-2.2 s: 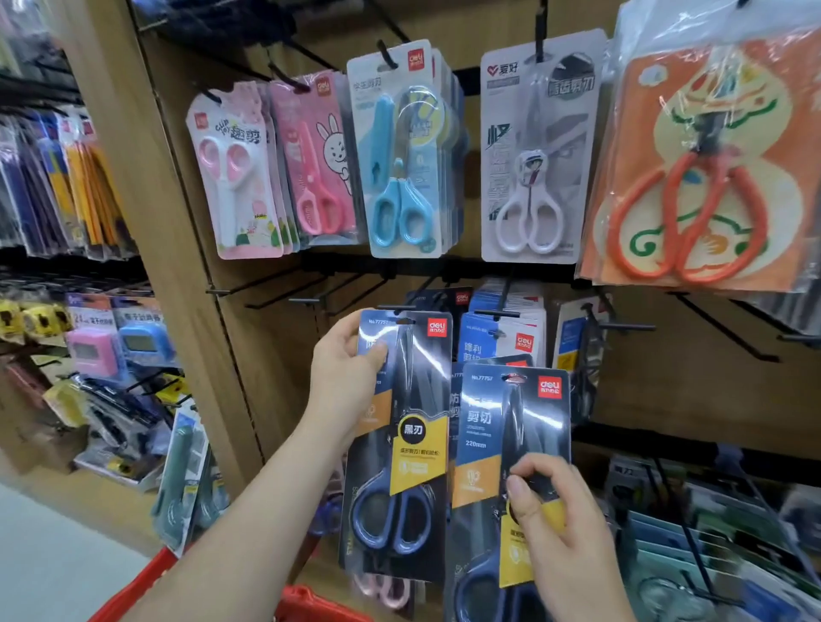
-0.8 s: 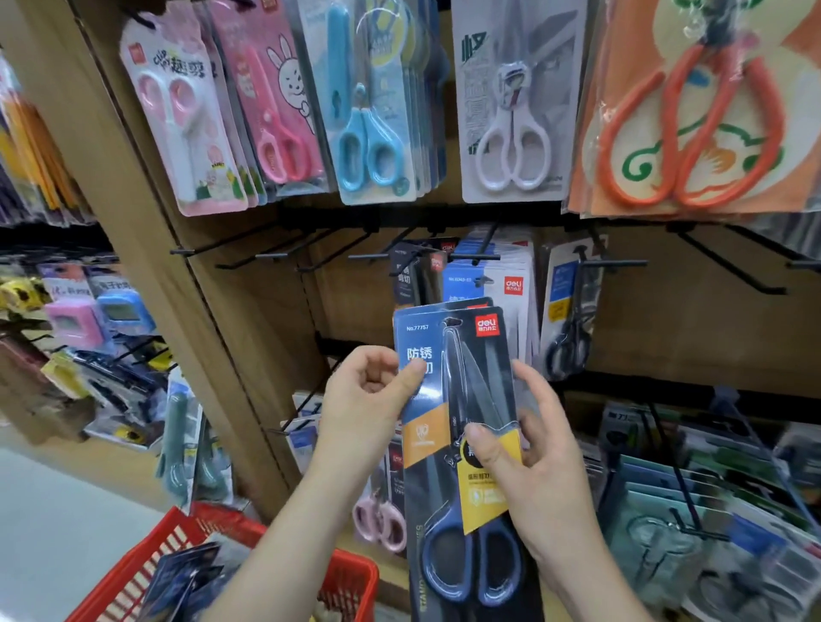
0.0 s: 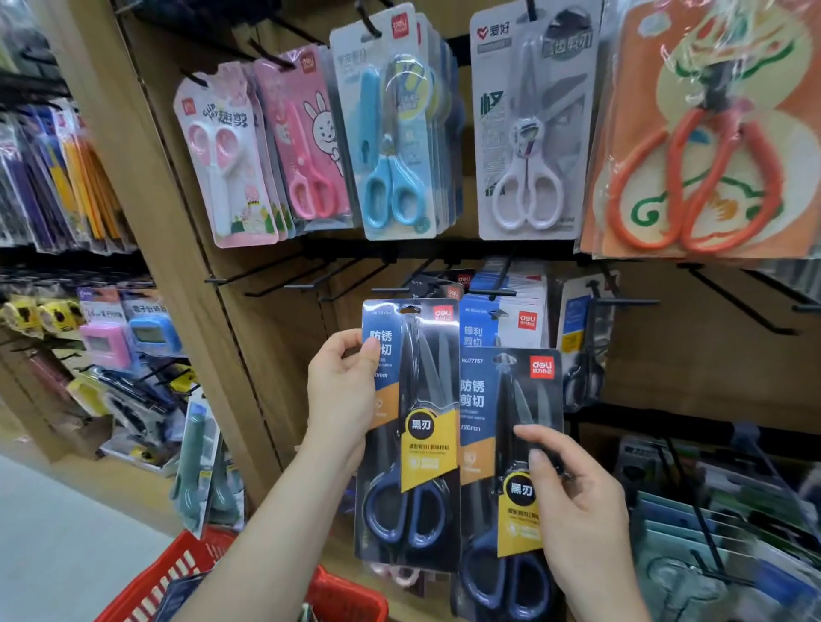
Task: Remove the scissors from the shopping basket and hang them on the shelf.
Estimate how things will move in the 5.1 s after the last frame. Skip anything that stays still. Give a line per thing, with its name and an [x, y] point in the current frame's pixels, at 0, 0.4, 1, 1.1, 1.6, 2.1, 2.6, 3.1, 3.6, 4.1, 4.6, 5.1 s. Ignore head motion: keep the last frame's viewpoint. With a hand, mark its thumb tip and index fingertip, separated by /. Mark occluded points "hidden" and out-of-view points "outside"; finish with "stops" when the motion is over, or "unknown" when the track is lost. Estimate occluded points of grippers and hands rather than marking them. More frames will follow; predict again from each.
dark pack of navy scissors: [410, 433] [416, 402] [435, 325] [435, 325] hidden hidden hidden hidden hidden hidden hidden hidden
dark pack of navy scissors: [508, 482] [511, 481] [497, 466] [482, 465] [412, 429] [425, 414] [427, 365] [434, 330] stops
left hand: [370, 336]/[378, 335] [376, 321]/[378, 322] [389, 333]/[389, 334] [419, 356]/[438, 362] [382, 331]/[393, 327] [411, 380]/[391, 325] [407, 368]/[403, 314] [396, 392]/[399, 346] [217, 586]/[248, 569] outside outside outside
right hand: [528, 452]/[513, 426] [535, 452]/[516, 431] [517, 436]/[520, 419] [502, 434]/[509, 412] [434, 438]/[440, 396] [457, 447]/[443, 422] [461, 442]/[484, 366] [508, 432]/[496, 387] [345, 559]/[323, 570] outside outside outside

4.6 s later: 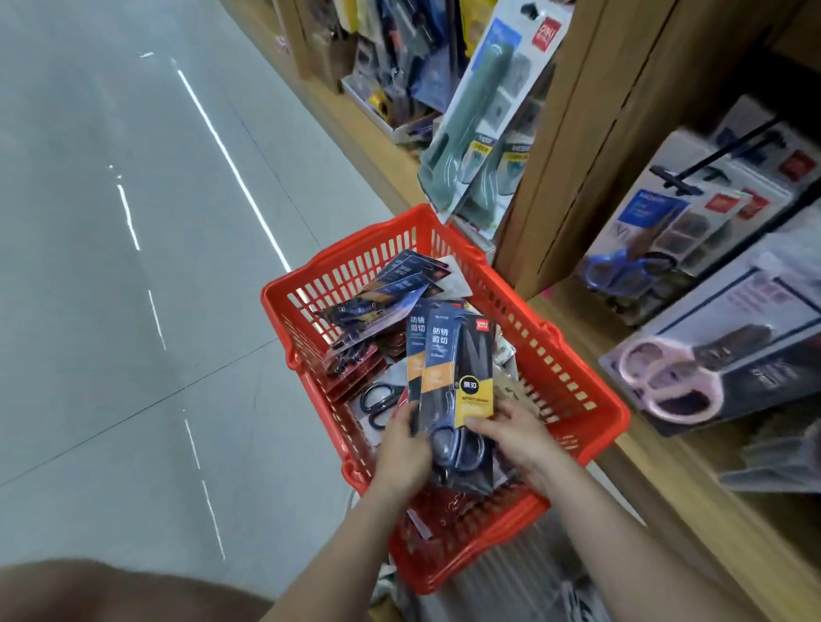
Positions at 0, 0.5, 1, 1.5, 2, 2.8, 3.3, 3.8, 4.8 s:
dark pack of navy scissors: [458, 395] [455, 396] [472, 436] [532, 516] [793, 605] hidden hidden hidden outside
dark pack of navy scissors: hidden hidden [567, 339] [707, 390] outside hidden hidden hidden hidden
left hand: [430, 435]/[426, 406] [446, 422]/[436, 396] [442, 490]/[446, 422] [452, 517]/[508, 413] [563, 503]/[622, 436] unknown
right hand: [467, 431]/[471, 413] [474, 408]/[472, 402] [529, 366]/[498, 367] [622, 381]/outside outside unknown

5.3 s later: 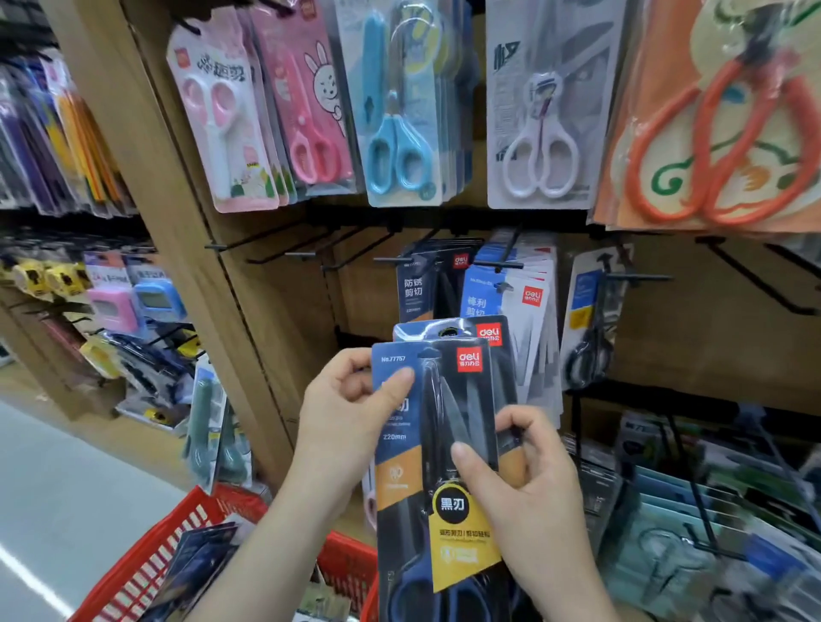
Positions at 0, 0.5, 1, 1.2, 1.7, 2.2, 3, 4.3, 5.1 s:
dark pack of navy scissors: [439, 481] [416, 410] [418, 364] [419, 343] [434, 293] hidden hidden hidden hidden
dark pack of navy scissors: [494, 372] [511, 457] [505, 462] [500, 460] [484, 453] [424, 406] [422, 339] [437, 302] [437, 302]
left hand: [402, 367]/[400, 366] [382, 296]/[381, 289] [403, 280]/[398, 275] [410, 277]/[403, 268] [440, 328]/[459, 346] [406, 282]/[411, 287] [417, 265]/[412, 264] [446, 426]/[424, 343] outside
right hand: [451, 452]/[480, 440] [503, 453]/[523, 447] [511, 454]/[541, 416] [508, 452]/[556, 387] [494, 445]/[532, 370] [456, 455]/[471, 384] [521, 401]/[543, 342] [528, 407]/[573, 343] outside/[303, 598]

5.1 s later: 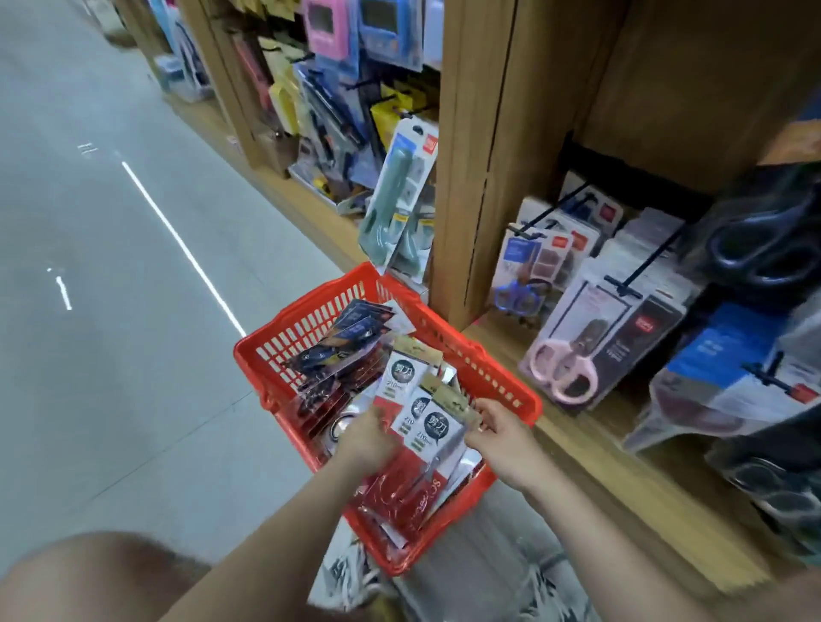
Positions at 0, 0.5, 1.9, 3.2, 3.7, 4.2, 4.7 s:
pack of red scissors: [421, 455] [428, 448] [495, 443] outside [658, 146] [694, 131] [700, 99]
pack of red scissors: hidden hidden [561, 357] outside [771, 306] [782, 293] [800, 297]
pack of red scissors: [404, 378] [404, 381] [571, 270] outside outside outside outside
left hand: [399, 439]/[390, 418] [416, 451]/[372, 419] [478, 363]/[456, 361] outside outside outside outside
right hand: [470, 436]/[468, 403] [443, 428]/[444, 423] [565, 354]/[545, 340] outside [790, 263]/[813, 239] [780, 270]/outside [819, 262]/outside

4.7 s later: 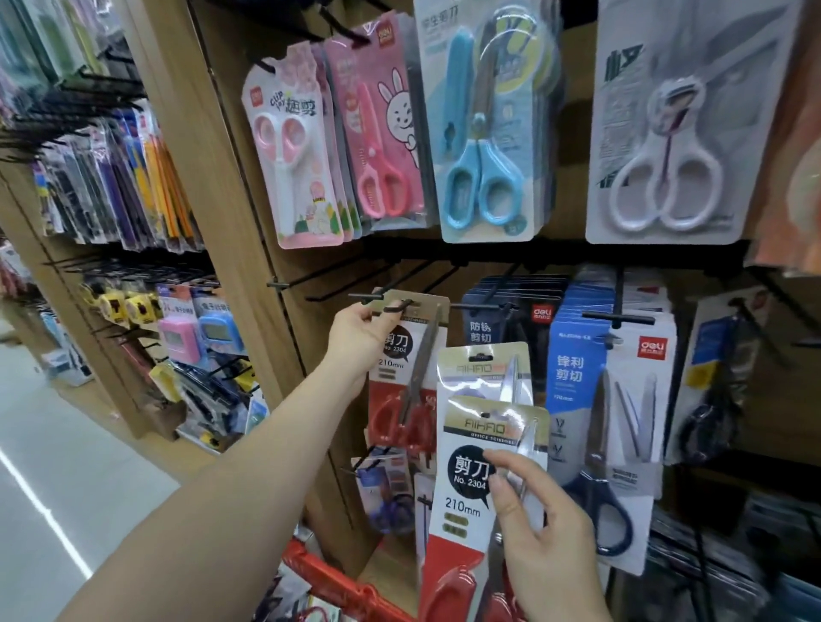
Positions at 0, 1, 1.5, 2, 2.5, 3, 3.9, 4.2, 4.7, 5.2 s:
pack of red scissors: [405, 375] [416, 319] hidden hidden hidden hidden hidden hidden hidden hidden
pack of red scissors: [485, 513] [375, 511] [381, 417] [401, 385] [426, 315] hidden hidden hidden hidden hidden
pack of red scissors: [485, 375] [450, 457] [453, 460] [467, 449] [447, 448] [400, 418] [408, 383] [425, 361] [432, 349] [432, 349]
left hand: [398, 303]/[397, 310] [371, 436]/[363, 398] [365, 347]/[373, 310] [392, 324]/[393, 303] [376, 328]/[377, 316] [383, 389]/[381, 368] [396, 436]/[384, 361] [409, 414]/[397, 347] outside outside/[240, 611]
right hand: [486, 482]/[477, 461] [472, 436]/[454, 424] [479, 440]/[464, 444] [493, 435]/[479, 436] [479, 436]/[464, 442] [417, 446]/[429, 399] [423, 454]/[423, 414] [416, 465]/[413, 433] [316, 619]/[316, 598] outside

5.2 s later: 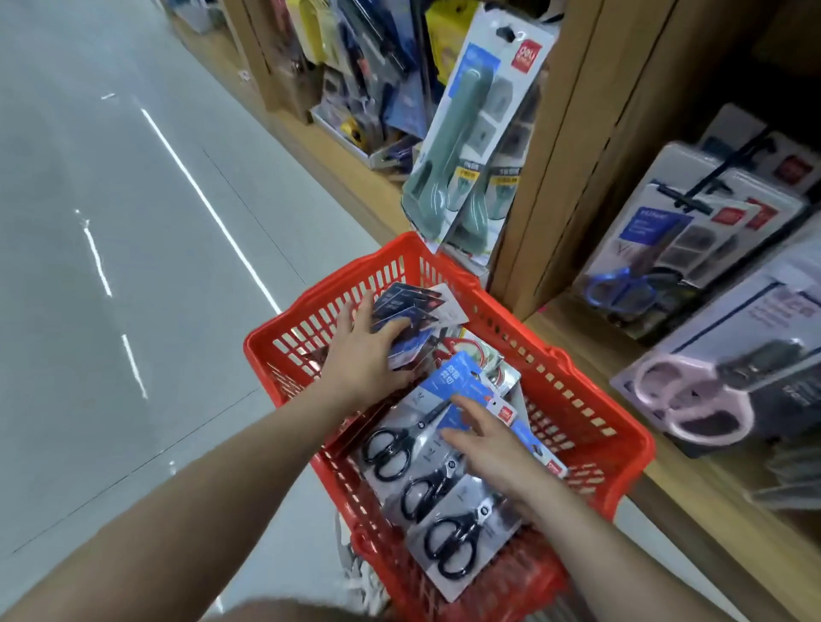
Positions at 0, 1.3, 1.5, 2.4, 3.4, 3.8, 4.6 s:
white and blue pack of black scissors: hidden [375, 274] [432, 278] outside hidden hidden hidden
bunch of dark scissors packs: [398, 321] [563, 355] [679, 376] outside hidden hidden hidden
left hand: [411, 372]/[406, 317] outside/[369, 31] outside/[754, 81] outside/[764, 214] unknown
right hand: [440, 424]/[448, 389] [613, 296]/[721, 167] [716, 273]/outside outside unknown

